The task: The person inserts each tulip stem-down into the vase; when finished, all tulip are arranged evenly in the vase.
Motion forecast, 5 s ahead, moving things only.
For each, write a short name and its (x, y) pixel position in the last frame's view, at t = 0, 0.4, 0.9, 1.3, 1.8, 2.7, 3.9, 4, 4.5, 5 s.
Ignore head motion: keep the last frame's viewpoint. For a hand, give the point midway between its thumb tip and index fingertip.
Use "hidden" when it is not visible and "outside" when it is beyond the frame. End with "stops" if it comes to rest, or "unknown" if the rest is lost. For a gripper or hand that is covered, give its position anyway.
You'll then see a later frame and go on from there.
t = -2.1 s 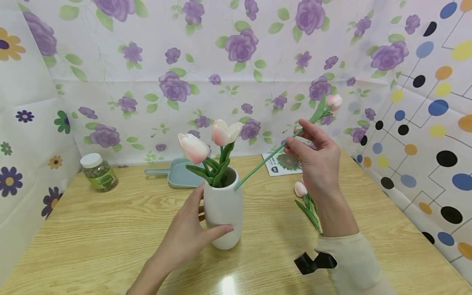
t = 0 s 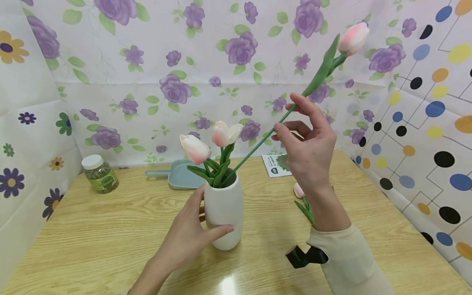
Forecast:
pink tulip with green stem: (298, 103) (288, 94) (268, 102) (259, 111) (257, 117) (241, 127) (235, 152) (237, 158) stops
right hand: (279, 112) (266, 114) (248, 130) (241, 139) (240, 148) (232, 159) (238, 175) (243, 176) (270, 185) (291, 191)

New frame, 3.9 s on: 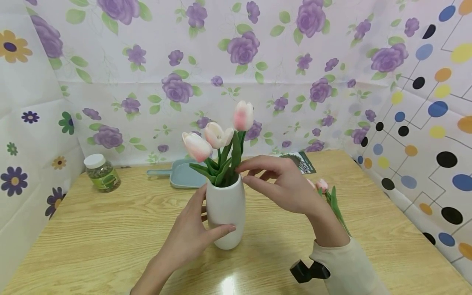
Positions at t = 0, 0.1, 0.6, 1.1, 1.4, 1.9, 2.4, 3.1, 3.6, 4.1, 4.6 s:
pink tulip with green stem: (320, 229) (320, 229) (320, 229) (320, 229) (320, 229) (320, 229) (320, 229) (320, 229) (320, 229) (315, 230) (308, 230)
right hand: (240, 174) (245, 175) (272, 185) (293, 191) (301, 197) (313, 206) (315, 215) (312, 224) (310, 226) (303, 228) (297, 227)

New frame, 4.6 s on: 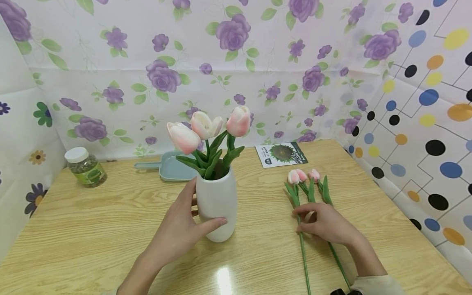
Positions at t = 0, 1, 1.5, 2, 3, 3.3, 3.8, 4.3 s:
pink tulip with green stem: (299, 222) (295, 214) (294, 212) (294, 209) (290, 199) (290, 195) (290, 188) (296, 177)
right hand: (290, 218) (287, 207) (286, 204) (285, 201) (283, 189) (283, 183) (284, 176) (290, 166)

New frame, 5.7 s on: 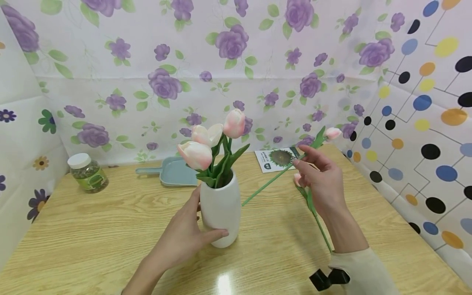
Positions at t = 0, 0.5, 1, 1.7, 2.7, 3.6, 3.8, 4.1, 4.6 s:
pink tulip with green stem: (295, 163) (295, 155) (297, 150) (298, 141) (297, 123) (284, 111) (278, 108) (271, 107) (261, 116)
right hand: (291, 153) (293, 146) (294, 141) (294, 134) (285, 121) (267, 121) (262, 123) (254, 130) (248, 139)

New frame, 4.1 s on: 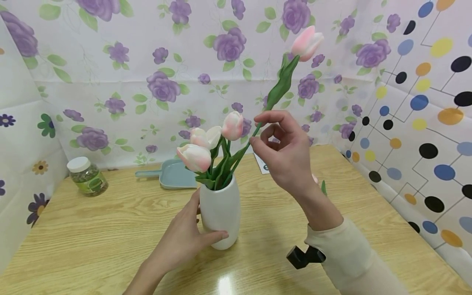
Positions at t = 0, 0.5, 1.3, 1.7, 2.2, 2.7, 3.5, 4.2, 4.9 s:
pink tulip with green stem: (268, 109) (259, 118) (250, 128) (248, 133) (242, 138) (241, 139) (251, 133) (257, 137) (239, 143)
right hand: (252, 132) (246, 140) (238, 152) (235, 155) (232, 160) (230, 160) (238, 154) (243, 161) (228, 170)

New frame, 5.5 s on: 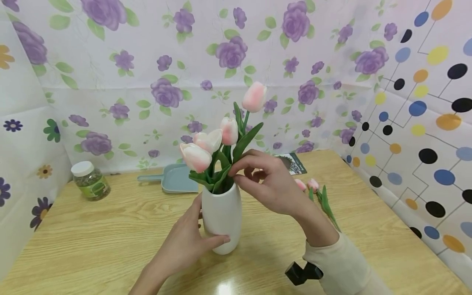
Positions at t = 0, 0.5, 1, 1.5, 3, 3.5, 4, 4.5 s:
pink tulip with green stem: (238, 149) (240, 152) (240, 152) (236, 158) (236, 165) stops
pink tulip with green stem: (310, 196) (310, 196) (310, 196) (310, 196) (310, 196) (310, 196) (324, 220) (321, 222)
right hand: (231, 176) (244, 181) (259, 181) (236, 176) (309, 197) (310, 206) (306, 216) (304, 221)

